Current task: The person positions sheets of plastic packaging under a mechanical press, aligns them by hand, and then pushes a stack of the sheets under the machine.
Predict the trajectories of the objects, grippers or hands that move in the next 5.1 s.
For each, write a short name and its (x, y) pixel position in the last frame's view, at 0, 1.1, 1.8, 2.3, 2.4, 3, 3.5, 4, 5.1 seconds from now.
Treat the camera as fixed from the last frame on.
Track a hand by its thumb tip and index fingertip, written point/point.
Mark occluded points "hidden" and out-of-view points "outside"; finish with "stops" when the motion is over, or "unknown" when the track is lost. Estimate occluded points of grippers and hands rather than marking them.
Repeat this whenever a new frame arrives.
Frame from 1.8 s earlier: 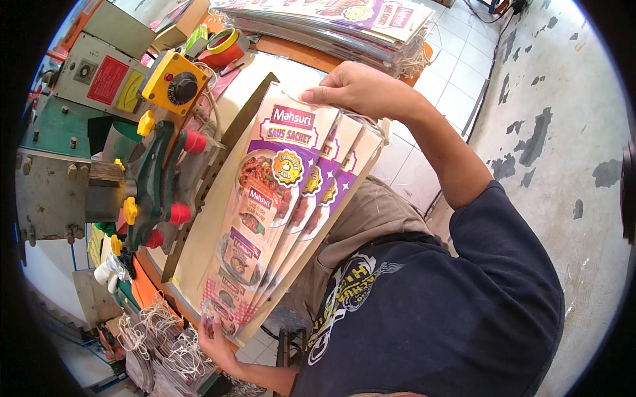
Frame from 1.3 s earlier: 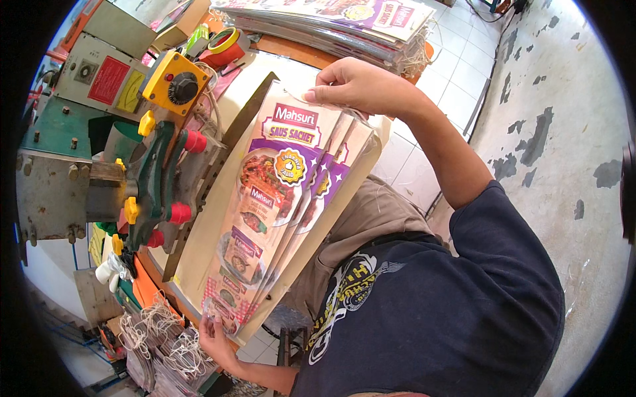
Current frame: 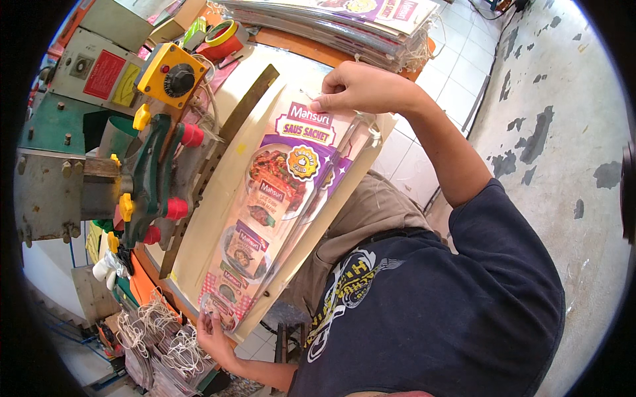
stack of printed plastic packaging sheets: (266, 216) (263, 215) (273, 215) (266, 210) (267, 205) (263, 217) (276, 201) (293, 221) (292, 223)
left hand: (214, 315)/(203, 310) (214, 316)/(203, 311) (218, 318)/(208, 312) (214, 321)/(198, 317) (214, 320)/(197, 315) (208, 322)/(196, 320) (218, 306)/(206, 305) (219, 312)/(219, 314) (219, 322)/(216, 324)
right hand: (315, 108)/(337, 104) (306, 110)/(323, 92) (331, 107)/(317, 78) (351, 115)/(333, 81) (350, 117)/(336, 86) (341, 114)/(333, 93) (356, 112)/(345, 92) (351, 125)/(347, 111) (397, 13)/outside

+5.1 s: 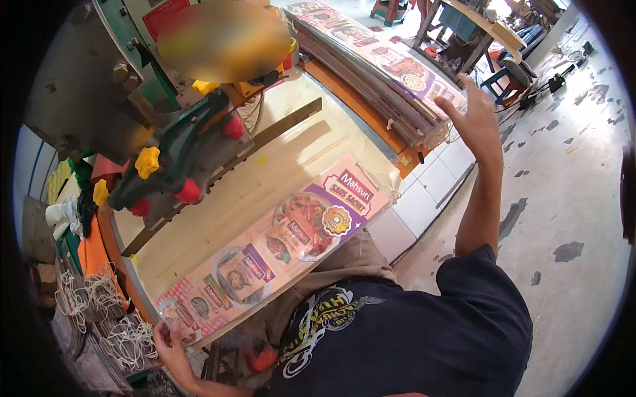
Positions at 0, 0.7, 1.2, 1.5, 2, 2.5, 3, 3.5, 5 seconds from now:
stack of printed plastic packaging sheets: (273, 248) (274, 248) (271, 249) (271, 250) (272, 253) (273, 253) (273, 284) stops
single printed plastic packaging sheet: (373, 48) (372, 36) (377, 36) (387, 36) (442, 50) (462, 114) (337, 193) (256, 230) (250, 257)
left hand: (171, 323)/(164, 324) (172, 324)/(164, 319) (171, 324)/(163, 318) (171, 323)/(166, 318) (165, 319)/(159, 312) (165, 317)/(157, 308) (133, 338)/(145, 291) (133, 320)/(133, 311) (135, 334)/(132, 321)
right hand: (438, 99)/(462, 78) (461, 76)/(469, 68) (477, 74)/(470, 67) (491, 86)/(484, 79) (523, 118)/(510, 97) (529, 169)/(519, 158) (476, 132)/(461, 126) (390, 115)/(372, 117) (365, 131)/(346, 137)

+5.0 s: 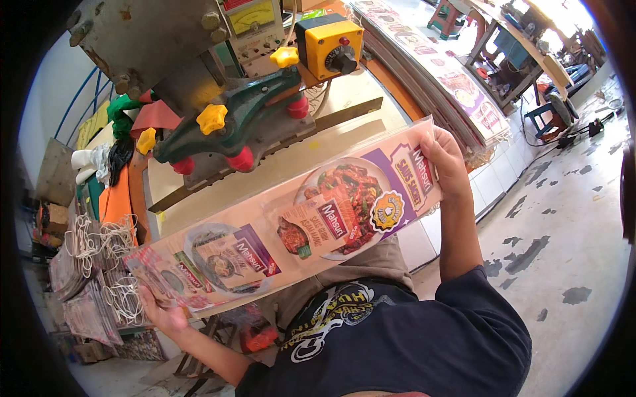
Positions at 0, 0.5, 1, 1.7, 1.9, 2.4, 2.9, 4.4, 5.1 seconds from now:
single printed plastic packaging sheet: (283, 236) (292, 227) (287, 228) (310, 259) (313, 271) (300, 243) (303, 247) (283, 183) (280, 183)
left hand: (141, 289)/(142, 276) (136, 291)/(138, 274) (127, 283)/(135, 267) (123, 293)/(140, 297) (127, 292)/(143, 298) (126, 295)/(134, 283) (127, 296)/(136, 284) (166, 229)/(166, 225) (164, 232)/(164, 224)
right hand: (425, 137)/(405, 138) (441, 137)/(421, 136) (430, 148)/(415, 147) (448, 142)/(434, 160) (452, 137)/(438, 161) (453, 140)/(442, 162) (447, 136)/(437, 162) (378, 132)/(378, 127) (374, 135)/(371, 129)

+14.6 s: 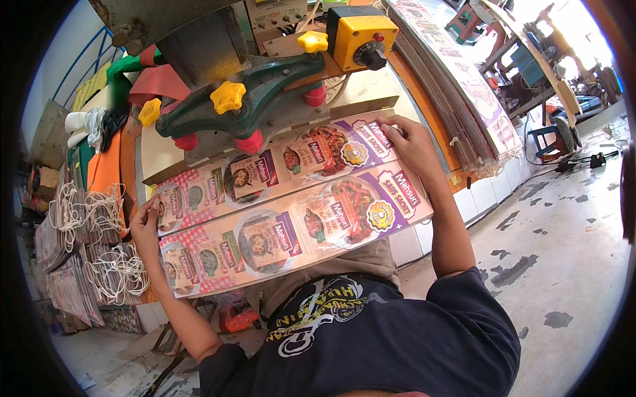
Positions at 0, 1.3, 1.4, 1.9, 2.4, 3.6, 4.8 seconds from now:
left hand: (155, 203)/(155, 196) (160, 201)/(162, 195) (160, 201)/(162, 196) (155, 207)/(155, 197) (163, 229)/(157, 213) stops
right hand: (386, 128)/(384, 121) (389, 125)/(385, 122) (388, 125)/(384, 124) (387, 128)/(383, 121) (395, 155)/(394, 140) stops

